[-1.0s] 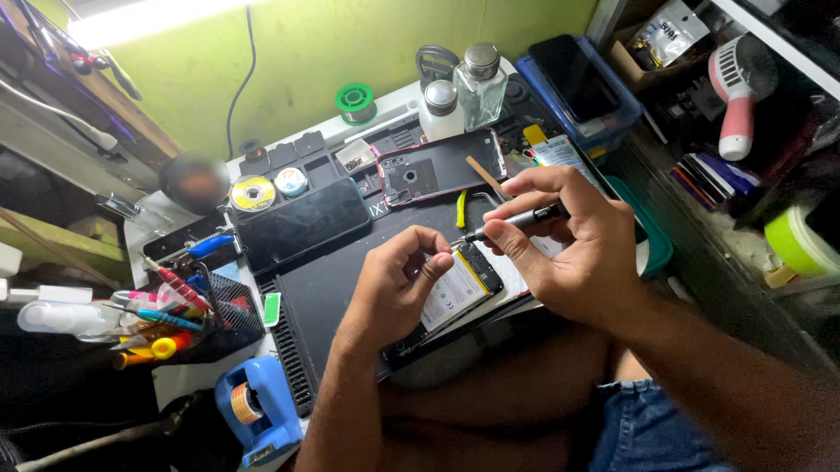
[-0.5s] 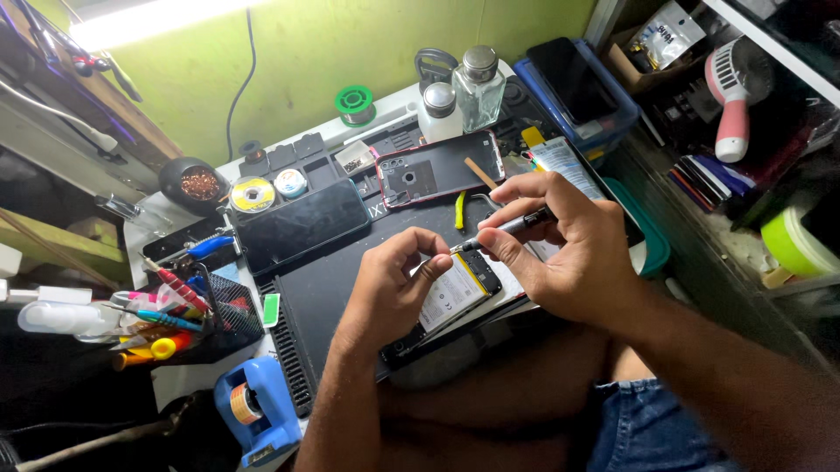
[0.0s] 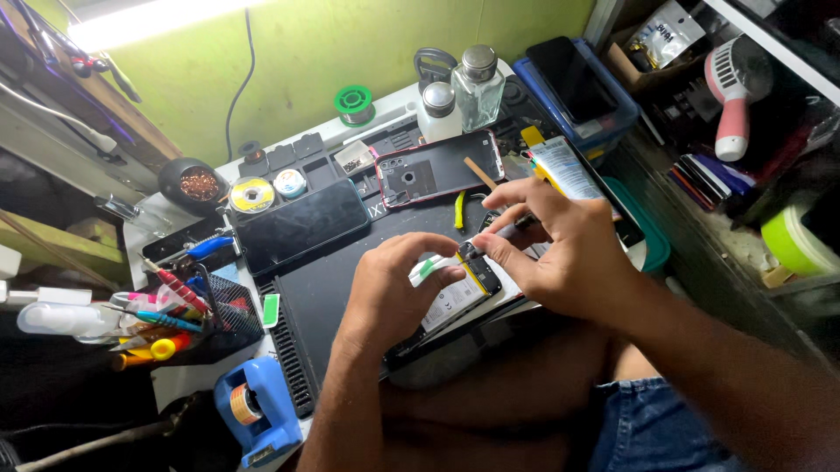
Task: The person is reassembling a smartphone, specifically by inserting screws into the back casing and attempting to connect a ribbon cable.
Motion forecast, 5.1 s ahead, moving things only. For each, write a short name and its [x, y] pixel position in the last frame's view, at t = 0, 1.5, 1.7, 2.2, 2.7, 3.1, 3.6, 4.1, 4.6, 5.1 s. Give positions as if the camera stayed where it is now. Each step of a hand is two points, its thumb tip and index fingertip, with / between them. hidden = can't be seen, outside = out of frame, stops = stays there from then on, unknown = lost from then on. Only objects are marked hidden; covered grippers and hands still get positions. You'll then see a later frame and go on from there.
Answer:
silver and black precision screwdriver: [511, 229] [490, 245] [493, 244] [488, 245] [489, 242] [490, 225] [505, 214] [504, 218] [496, 219] [491, 232]
left hand: [460, 265]/[453, 258] [415, 247]/[412, 251] [409, 246]/[407, 254] [419, 250]/[417, 252] [408, 226]/[403, 244] [439, 243]/[437, 243] [449, 249]/[442, 254] [446, 249]/[439, 257] [443, 247]/[437, 233] [427, 265]/[427, 241]
right hand: [483, 237]/[492, 200] [476, 252]/[471, 227] [475, 257]/[469, 230] [473, 256]/[469, 236] [469, 256]/[469, 234] [477, 249]/[469, 223] [474, 223]/[489, 188] [474, 232]/[490, 192] [483, 232]/[474, 199] [472, 237]/[468, 217]

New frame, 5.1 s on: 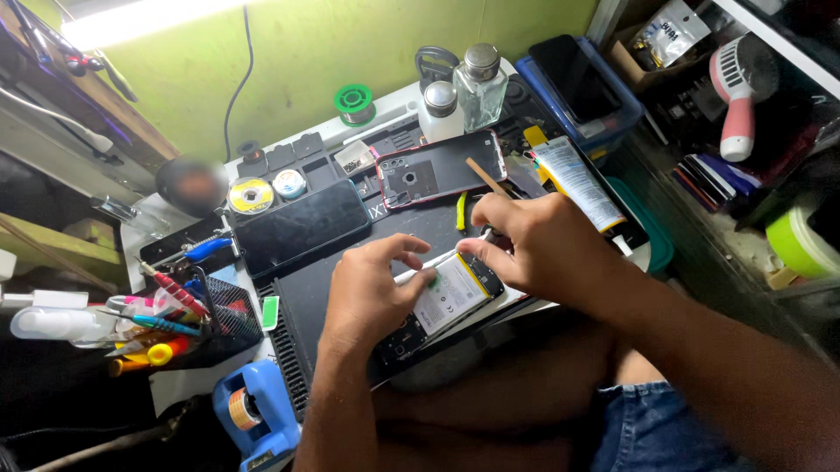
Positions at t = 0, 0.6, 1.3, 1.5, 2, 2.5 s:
silver and black precision screwdriver: [492, 236] [485, 232] [469, 235] [474, 236] hidden hidden
left hand: [428, 269]/[427, 245] [436, 283]/[435, 275] [434, 288]/[434, 281] [437, 289]/[435, 282] [452, 337]/[436, 286] [444, 341]/[436, 281]
right hand: [473, 241]/[469, 221] [464, 239]/[472, 223] [456, 250]/[457, 239] [455, 249]/[457, 225] [461, 243]/[463, 223] [471, 242]/[470, 221]

